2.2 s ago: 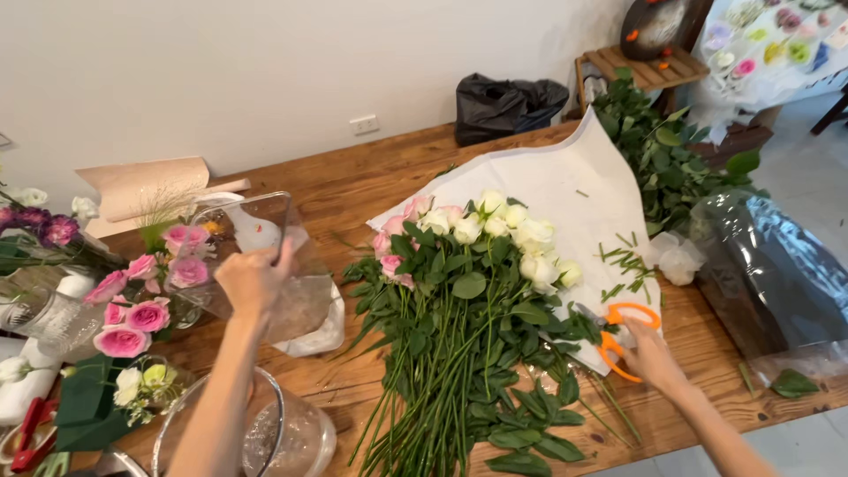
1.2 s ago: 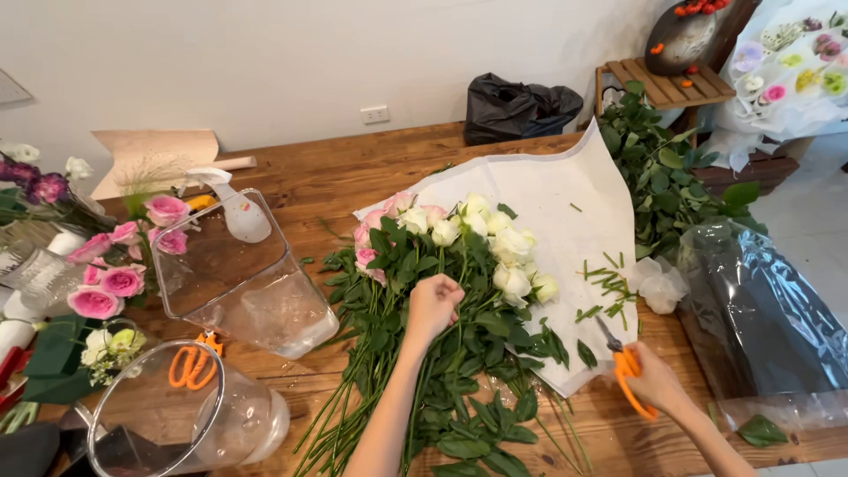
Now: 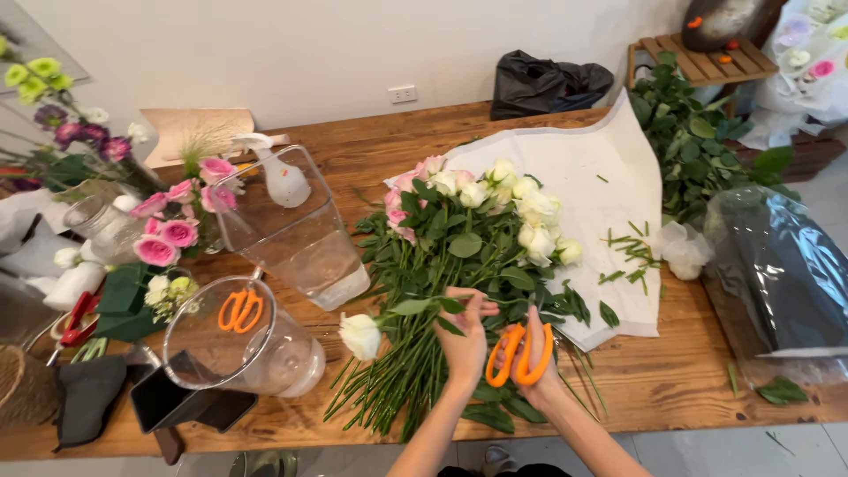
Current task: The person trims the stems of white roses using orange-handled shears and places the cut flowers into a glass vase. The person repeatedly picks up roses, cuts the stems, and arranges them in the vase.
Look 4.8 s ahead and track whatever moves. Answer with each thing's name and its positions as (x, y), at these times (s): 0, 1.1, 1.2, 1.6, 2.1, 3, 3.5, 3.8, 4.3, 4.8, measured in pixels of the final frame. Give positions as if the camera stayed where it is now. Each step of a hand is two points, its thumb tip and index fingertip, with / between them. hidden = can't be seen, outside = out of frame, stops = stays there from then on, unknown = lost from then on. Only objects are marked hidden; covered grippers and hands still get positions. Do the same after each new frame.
orange-handled shears: (521, 347) (571, 352) (572, 352) (565, 336) (578, 354) (597, 331) (605, 361) (615, 340) (607, 357) (589, 339)
short-stemmed white rose: (391, 319) (141, 387) (151, 392) stops
long-stemmed white rose: hidden hidden hidden hidden (430, 248) (476, 109) (420, 134) (421, 153) (407, 161) outside
left hand: (479, 297)/(484, 302) (193, 392)/(160, 379) (172, 397)/(158, 386) (332, 361)/(335, 359) (438, 282)/(435, 282) (505, 194)/(501, 210) (501, 195)/(508, 200) (498, 213)/(504, 216) (484, 223)/(492, 230) (102, 362)/(103, 356)
right hand: (535, 310)/(510, 337) (580, 317)/(564, 339) (578, 317)/(564, 340) (567, 309)/(560, 324) (574, 328)/(565, 343) (595, 308)/(579, 322) (608, 342)/(582, 364) (611, 321)/(590, 347) (588, 341)/(581, 357) (572, 324)/(570, 340)

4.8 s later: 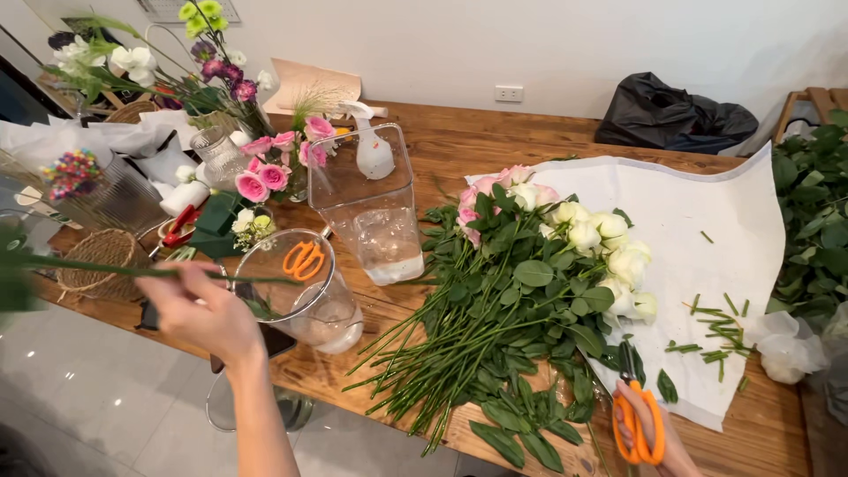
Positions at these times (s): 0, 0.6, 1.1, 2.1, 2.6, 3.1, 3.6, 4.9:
orange-handled shears: (635, 408) (634, 415) (651, 430) (654, 417) (650, 399) (673, 274) (710, 283) (761, 290)
long-stemmed white rose: (93, 269) (188, 321) stops
wide-open white rose: hidden hidden (560, 293) (437, 229) (445, 217) (586, 239) (640, 259) (699, 291)
left hand: (181, 279)/(183, 274) (399, 327)/(402, 325) (513, 320)/(519, 319) (439, 234)/(438, 234) (473, 250)/(471, 254) (527, 294)/(530, 294) (573, 289)/(575, 292) (624, 326)/(645, 311)
right hand: (620, 386)/(612, 401) (621, 394)/(613, 409) (638, 406)/(627, 420) (662, 401)/(624, 411) (641, 399)/(624, 402) (623, 259)/(643, 258) (651, 254)/(689, 264) (725, 267)/(713, 262)

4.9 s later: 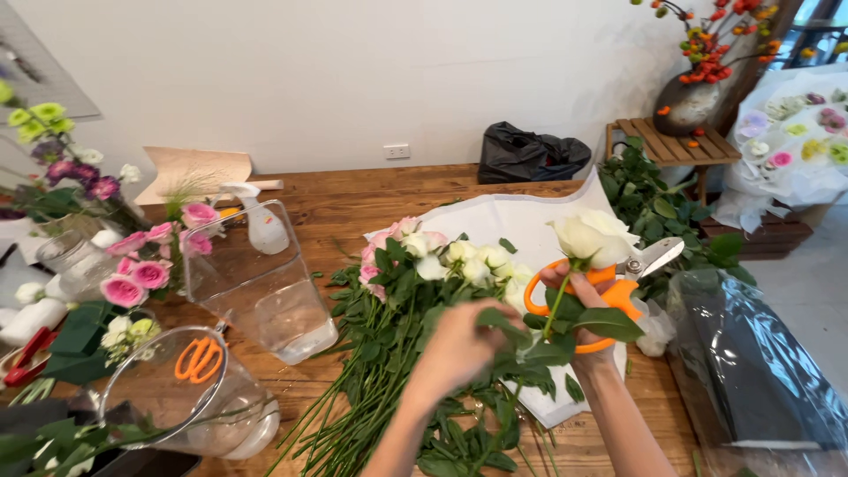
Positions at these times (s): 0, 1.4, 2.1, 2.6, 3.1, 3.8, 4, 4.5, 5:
orange-handled shears: (604, 289) (532, 322) (622, 402) (567, 424) (590, 464) (571, 434) (586, 433) (597, 285) (584, 241)
wide-open white rose: (556, 302) outside (164, 459) stops
leafy white rose: hidden hidden (448, 333) (503, 225) (428, 195) (409, 222) (412, 224) (520, 256) (520, 279)
left hand: (512, 347)/(525, 329) (148, 474)/outside (426, 378)/(426, 382) (463, 323)/(462, 334) (459, 247)/(462, 252) (447, 259)/(450, 268) (449, 265)/(454, 273) (493, 362)/(487, 372) (506, 376)/(508, 387)
right hand: (576, 276)/(567, 274) (510, 313)/(522, 308) (594, 387)/(608, 389) (549, 401)/(546, 412) (588, 436)/(558, 457) (560, 409)/(552, 440) (565, 414)/(565, 442) (565, 272)/(578, 270) (546, 231)/(570, 237)

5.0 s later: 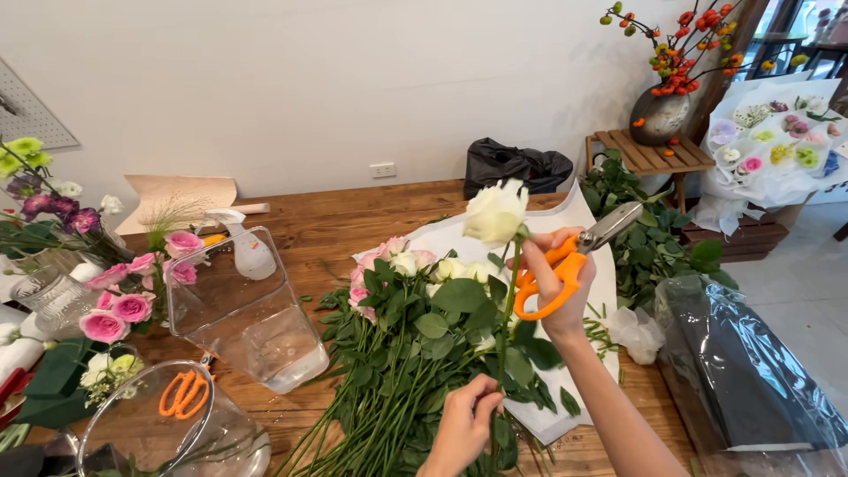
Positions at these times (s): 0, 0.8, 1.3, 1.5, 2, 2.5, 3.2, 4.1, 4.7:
orange-handled shears: (567, 260) (543, 267) (573, 253) (602, 248) (600, 273) (614, 286) (579, 273) (551, 282) (573, 307)
leafy white rose: (507, 298) (496, 276) (523, 258) (547, 260) (575, 254) (595, 280) (590, 280) (558, 287) (551, 309)
left hand: (499, 396)/(502, 408) (499, 263)/(462, 249) (518, 256)/(534, 265) (503, 268)/(505, 234) (575, 255)/(564, 248) (580, 255)/(576, 240) (555, 233)/(553, 204) (500, 247)/(497, 216) (542, 303)/(534, 301)
right hand: (530, 251)/(554, 255) (504, 255)/(529, 254) (543, 253)/(563, 244) (567, 232)/(593, 235) (581, 251)/(592, 253) (602, 263)/(602, 261) (595, 256)/(582, 245) (560, 261)/(553, 254) (556, 283)/(556, 280)

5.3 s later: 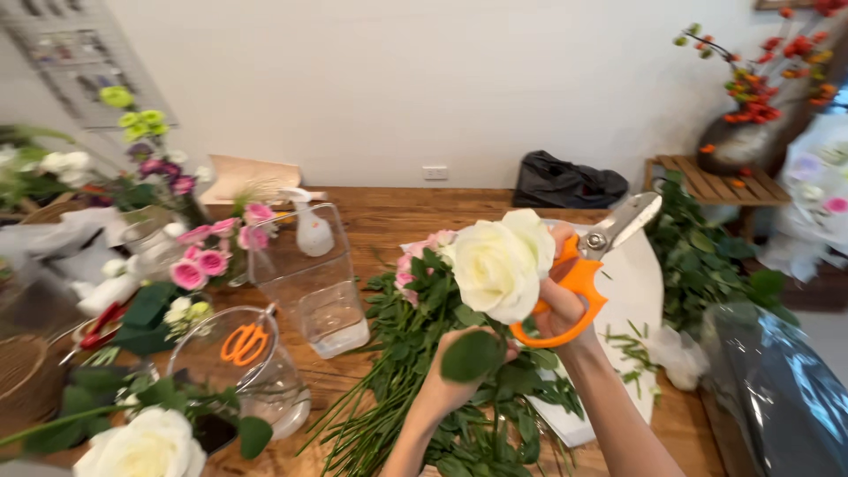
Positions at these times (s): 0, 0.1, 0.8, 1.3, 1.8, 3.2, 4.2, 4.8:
orange-handled shears: (580, 273) (573, 269) (609, 273) (613, 259) (621, 210) (625, 351) (578, 430) (601, 424)
leafy white rose: (497, 318) (492, 322) (564, 256) (570, 258) (560, 247) (142, 360) stops
small-bloomed white rose: hidden hidden hidden hidden hidden hidden (409, 198) (436, 245)
left hand: (514, 362)/(510, 355) (506, 354)/(512, 352) (564, 221)/(551, 223) (583, 232)/(604, 222) (559, 304)/(553, 271) (399, 323)/(410, 315) (430, 214)/(439, 216) (460, 261)/(469, 266)
right hand: (528, 274)/(556, 264) (525, 274)/(537, 253) (557, 252)/(597, 259) (569, 239)/(603, 252) (573, 194)/(611, 196) (597, 342)/(609, 341) (575, 404)/(544, 427) (590, 400)/(577, 435)

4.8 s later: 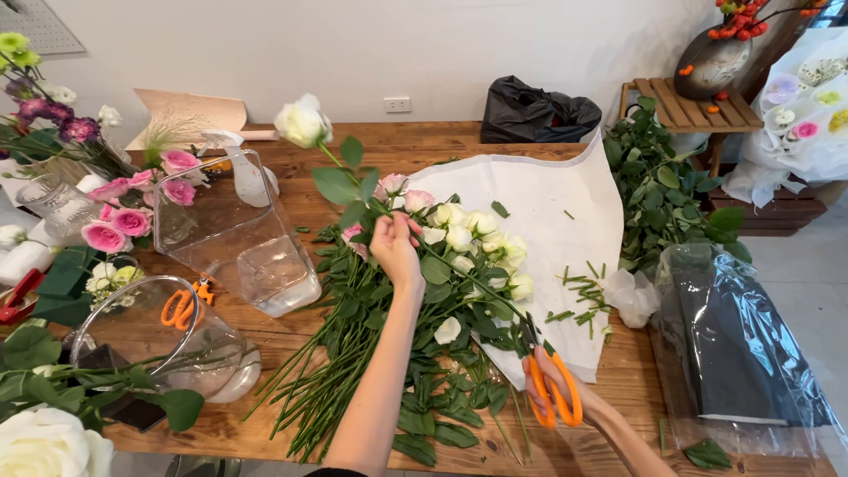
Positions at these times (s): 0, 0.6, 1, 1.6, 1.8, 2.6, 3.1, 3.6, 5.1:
orange-handled shears: (547, 374) (563, 252) (543, 226) (534, 233) (539, 234) (566, 227) (575, 232) (572, 233) (619, 244)
small-bloomed white rose: (371, 199) (489, 233) (490, 251) (483, 249) (490, 249) (517, 240) (543, 244) (547, 247) (50, 257)
left hand: (400, 216)/(409, 221) (481, 298)/(494, 304) (493, 315)/(506, 325) (460, 238)/(470, 244) (458, 243)/(476, 249) (531, 228)/(512, 213) (473, 230)/(451, 176) (503, 226)/(489, 222) (89, 281)/(1, 325)
right hand: (538, 351)/(524, 385) (528, 249)/(548, 247) (500, 229)/(525, 221) (494, 231)/(520, 223) (502, 230)/(527, 224) (531, 214)/(536, 211) (570, 214)/(552, 218) (563, 214)/(550, 222) (580, 241)/(592, 197)

